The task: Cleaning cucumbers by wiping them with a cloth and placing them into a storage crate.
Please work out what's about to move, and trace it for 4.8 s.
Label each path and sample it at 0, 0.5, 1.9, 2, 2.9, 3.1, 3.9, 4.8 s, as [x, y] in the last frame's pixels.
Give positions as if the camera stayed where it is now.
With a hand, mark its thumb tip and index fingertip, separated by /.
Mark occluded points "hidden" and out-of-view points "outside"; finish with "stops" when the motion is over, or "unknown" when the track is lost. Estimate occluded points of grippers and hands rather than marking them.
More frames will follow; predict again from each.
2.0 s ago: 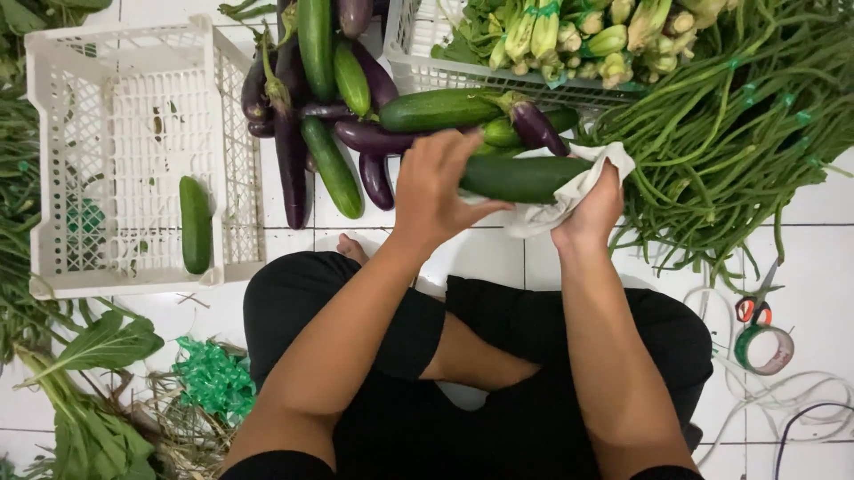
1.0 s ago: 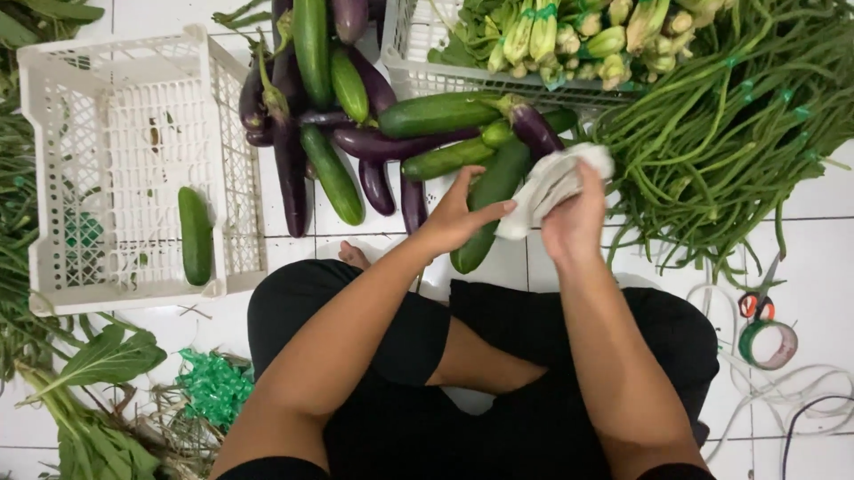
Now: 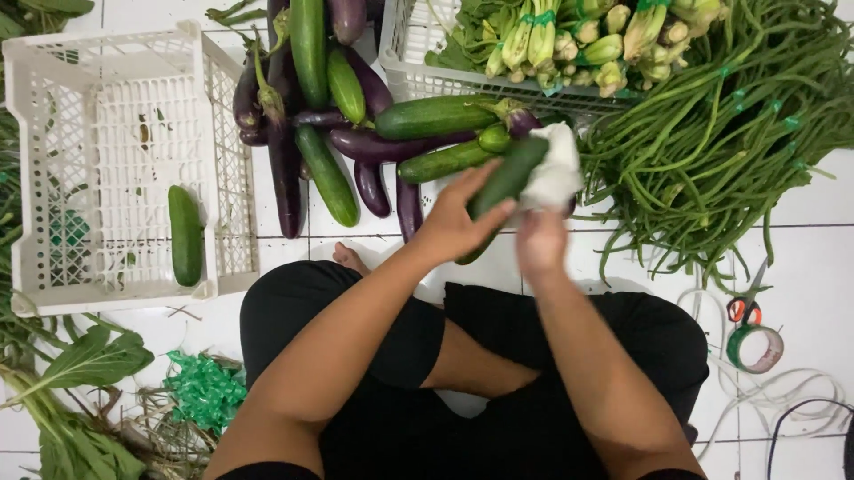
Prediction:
large dark green cucumber: [503, 193] [488, 212] [486, 187] [503, 214] [504, 198] [466, 162] [500, 203] [478, 152]
white wiping cloth: [554, 168] [534, 169] [506, 180] [560, 185] [550, 184] [496, 165] [559, 153] [499, 197]
left hand: [516, 205]/[501, 160] [510, 192]/[500, 165] [488, 164]/[481, 154] [515, 207]/[509, 179] [505, 203]/[503, 169] [458, 160]/[458, 144] [510, 207]/[509, 169] [475, 158]/[465, 131]
right hand: [529, 212]/[527, 209] [523, 188]/[541, 150] [501, 204]/[503, 178] [553, 177]/[542, 154] [553, 180]/[531, 156] [478, 214]/[470, 205] [549, 184]/[563, 162] [490, 206]/[471, 223]

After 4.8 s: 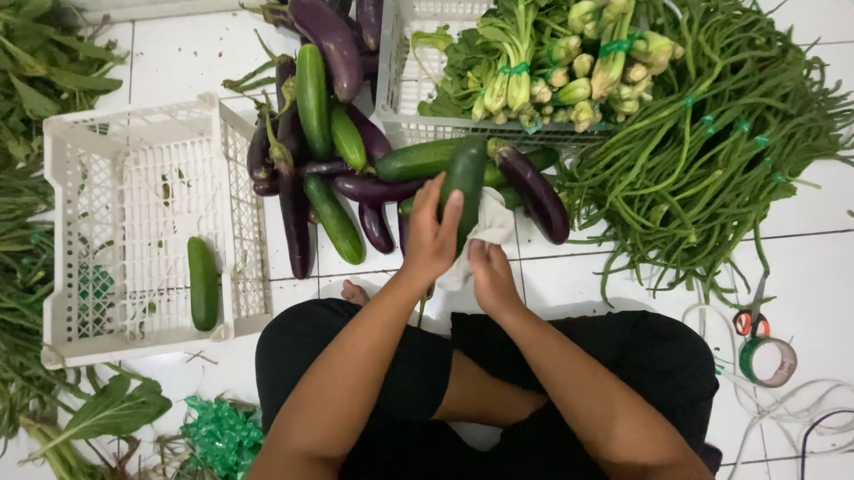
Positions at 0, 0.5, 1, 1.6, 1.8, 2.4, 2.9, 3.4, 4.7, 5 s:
large dark green cucumber: [462, 191] [512, 246] [426, 188] [491, 218] [471, 207] [554, 235] [573, 259] [596, 305] [413, 348] [366, 358]
white wiping cloth: [486, 229] [557, 192] [451, 225] [532, 195] [498, 182] [599, 225] [620, 250] [655, 301] [456, 329] [406, 335]
slender purple eggplant with long stem: [407, 243] [407, 243] [407, 243] [407, 243] [407, 243] [443, 236] [432, 246] stops
left hand: [458, 196]/[448, 173] [518, 253]/[515, 217] [412, 178]/[411, 173] [495, 230]/[486, 200] [461, 205]/[459, 169] [470, 254]/[462, 245] [455, 287]/[439, 280] [514, 310]/[482, 284] [403, 456]/[363, 391] [383, 449]/[351, 364]
right hand: [478, 238]/[462, 255] [568, 185]/[545, 167] [437, 255]/[437, 213] [516, 209]/[531, 189] [471, 231]/[505, 197] [561, 207]/[542, 212] [586, 228]/[566, 231] [613, 276]/[584, 265] [413, 340]/[408, 341] [372, 366]/[371, 336]

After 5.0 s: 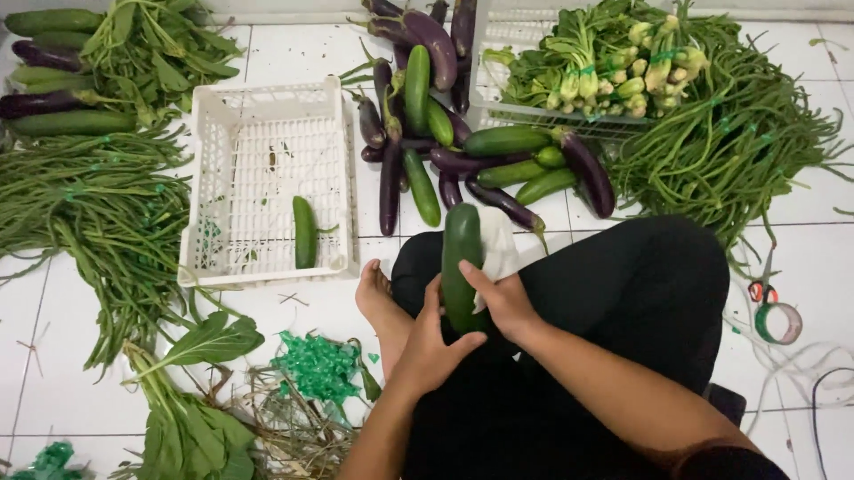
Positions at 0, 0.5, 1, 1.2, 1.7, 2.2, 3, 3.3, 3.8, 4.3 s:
large dark green cucumber: [463, 267] [528, 229] [537, 126] [557, 148] [494, 146] [498, 142] [503, 141] [532, 152] [528, 152] [476, 121]
white wiping cloth: [496, 249] [562, 143] [605, 127] [579, 106] [514, 108] [528, 124] [528, 107] [568, 111] [565, 112] [484, 151]
left hand: [479, 338]/[449, 273] [531, 273]/[505, 233] [543, 161]/[519, 127] [550, 183]/[537, 141] [507, 168]/[481, 136] [514, 163]/[486, 138] [518, 162]/[493, 133] [535, 187]/[518, 144] [540, 166]/[528, 149] [457, 134]/[485, 134]
right hand: [469, 271]/[462, 255] [609, 147]/[563, 133] [630, 101]/[616, 104] [621, 111]/[595, 102] [510, 140]/[505, 150] [511, 148]/[504, 158] [518, 136]/[548, 93] [568, 108]/[577, 90] [571, 107]/[563, 117] [493, 171]/[495, 148]

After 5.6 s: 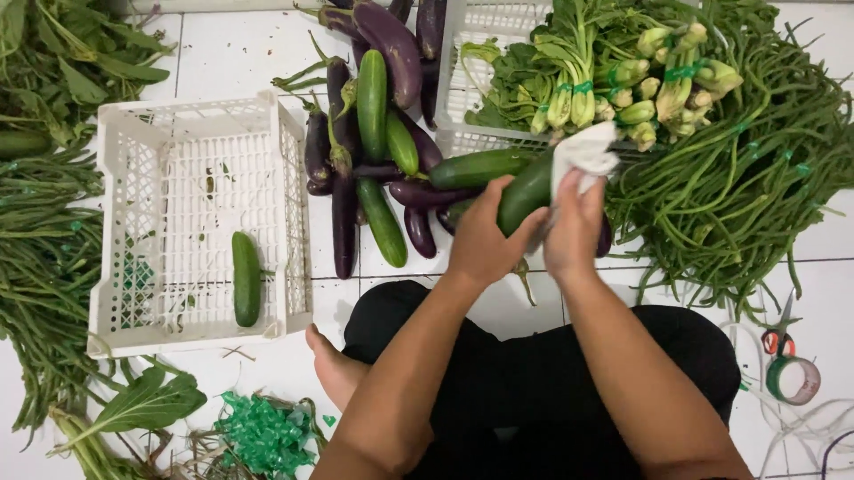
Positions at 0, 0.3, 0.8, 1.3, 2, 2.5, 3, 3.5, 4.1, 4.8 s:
large dark green cucumber: [531, 191] [513, 196] [484, 170] [483, 161] [507, 212] [543, 202] [556, 193] [456, 163] [546, 205] [540, 180]
white wiping cloth: [583, 157] [539, 164] [514, 213] [512, 195] [525, 170] [583, 147] [582, 143] [487, 192] [583, 153] [612, 118]
left hand: [541, 213]/[516, 179] [520, 191]/[501, 171] [522, 191]/[471, 151] [498, 184]/[452, 141] [523, 205]/[503, 174] [545, 238]/[522, 177] [556, 235]/[541, 180] [461, 146]/[443, 141] [539, 229]/[532, 185] [536, 208]/[520, 170]
right hand: [583, 174]/[594, 150] [519, 191]/[542, 159] [534, 192]/[501, 192] [503, 194]/[495, 204] [503, 194]/[503, 161] [587, 159]/[583, 126] [618, 170]/[575, 131] [485, 225]/[495, 180] [592, 159]/[574, 153] [581, 158]/[600, 123]

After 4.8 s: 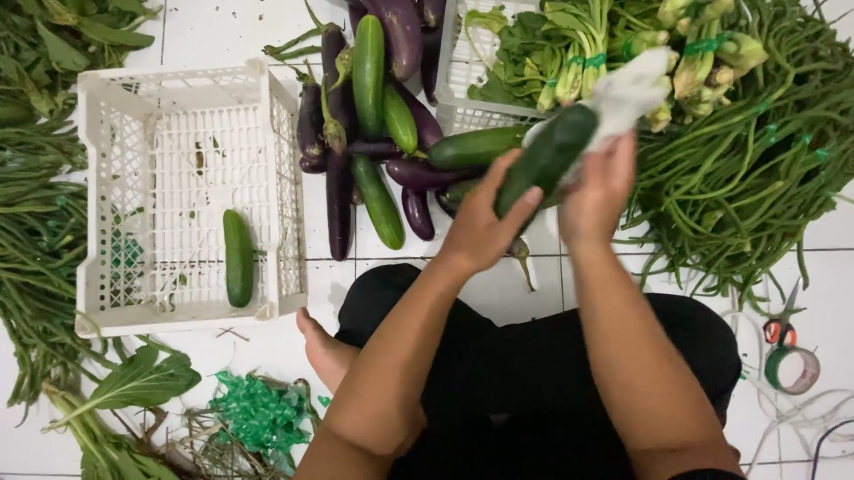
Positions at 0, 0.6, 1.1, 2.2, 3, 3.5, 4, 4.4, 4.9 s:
large dark green cucumber: [544, 163] [506, 185] [506, 155] [409, 137] [541, 182] [551, 194] [503, 182] [474, 155] [412, 140]
white wiping cloth: [624, 96] [528, 140] [521, 160] [490, 179] [610, 144] [623, 156] [549, 154] [549, 149] [462, 193]
left hand: [539, 193]/[523, 152] [509, 187]/[498, 152] [506, 182]/[483, 143] [406, 137]/[386, 125] [538, 211]/[530, 151] [543, 221]/[541, 161] [509, 184]/[499, 141] [463, 147]/[457, 135] [388, 149]/[440, 128]
right hand: [589, 139]/[611, 101] [515, 161]/[525, 160] [524, 162]/[526, 155] [487, 180]/[498, 163] [599, 147]/[579, 147] [666, 128]/[607, 117] [559, 171]/[532, 154] [580, 160]/[549, 127] [460, 225]/[449, 195]

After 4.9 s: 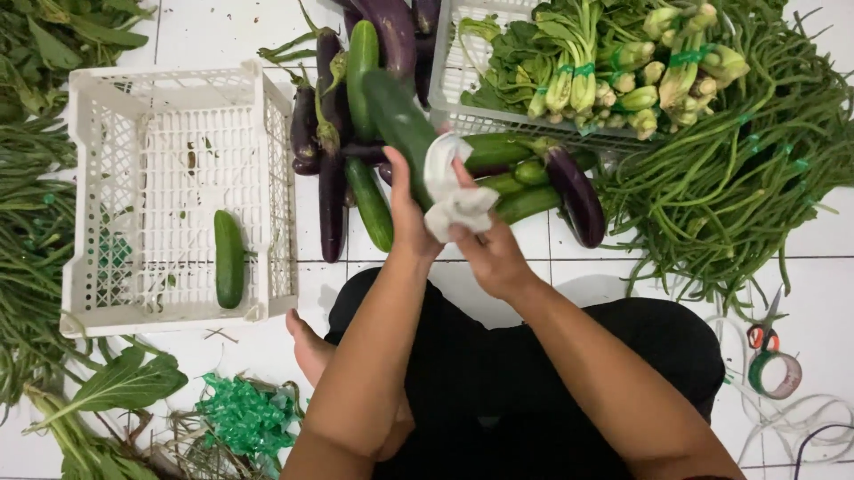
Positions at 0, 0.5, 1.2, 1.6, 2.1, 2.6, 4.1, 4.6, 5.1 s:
large dark green cucumber: [407, 140] [494, 154] [551, 219] [485, 158] [183, 181] [192, 224] [208, 213] [229, 226] [207, 242]
white wiping cloth: [456, 193] [522, 187] [596, 141] [496, 173] [417, 254] [417, 249] [406, 242] [407, 241] [408, 249]
left hand: [383, 148]/[435, 129] [487, 156]/[471, 141] [549, 224]/[546, 189] [473, 158]/[474, 136] [245, 188]/[175, 168] [220, 230]/[185, 222] [231, 236]/[191, 212] [249, 222]/[218, 218] [331, 144]/[319, 119]
right hand: [454, 226]/[443, 196] [530, 179]/[495, 191] [614, 121]/[576, 124] [498, 197]/[541, 122] [437, 246]/[413, 224] [425, 242]/[411, 243] [418, 236]/[407, 242] [425, 238]/[415, 241] [418, 248]/[432, 253]

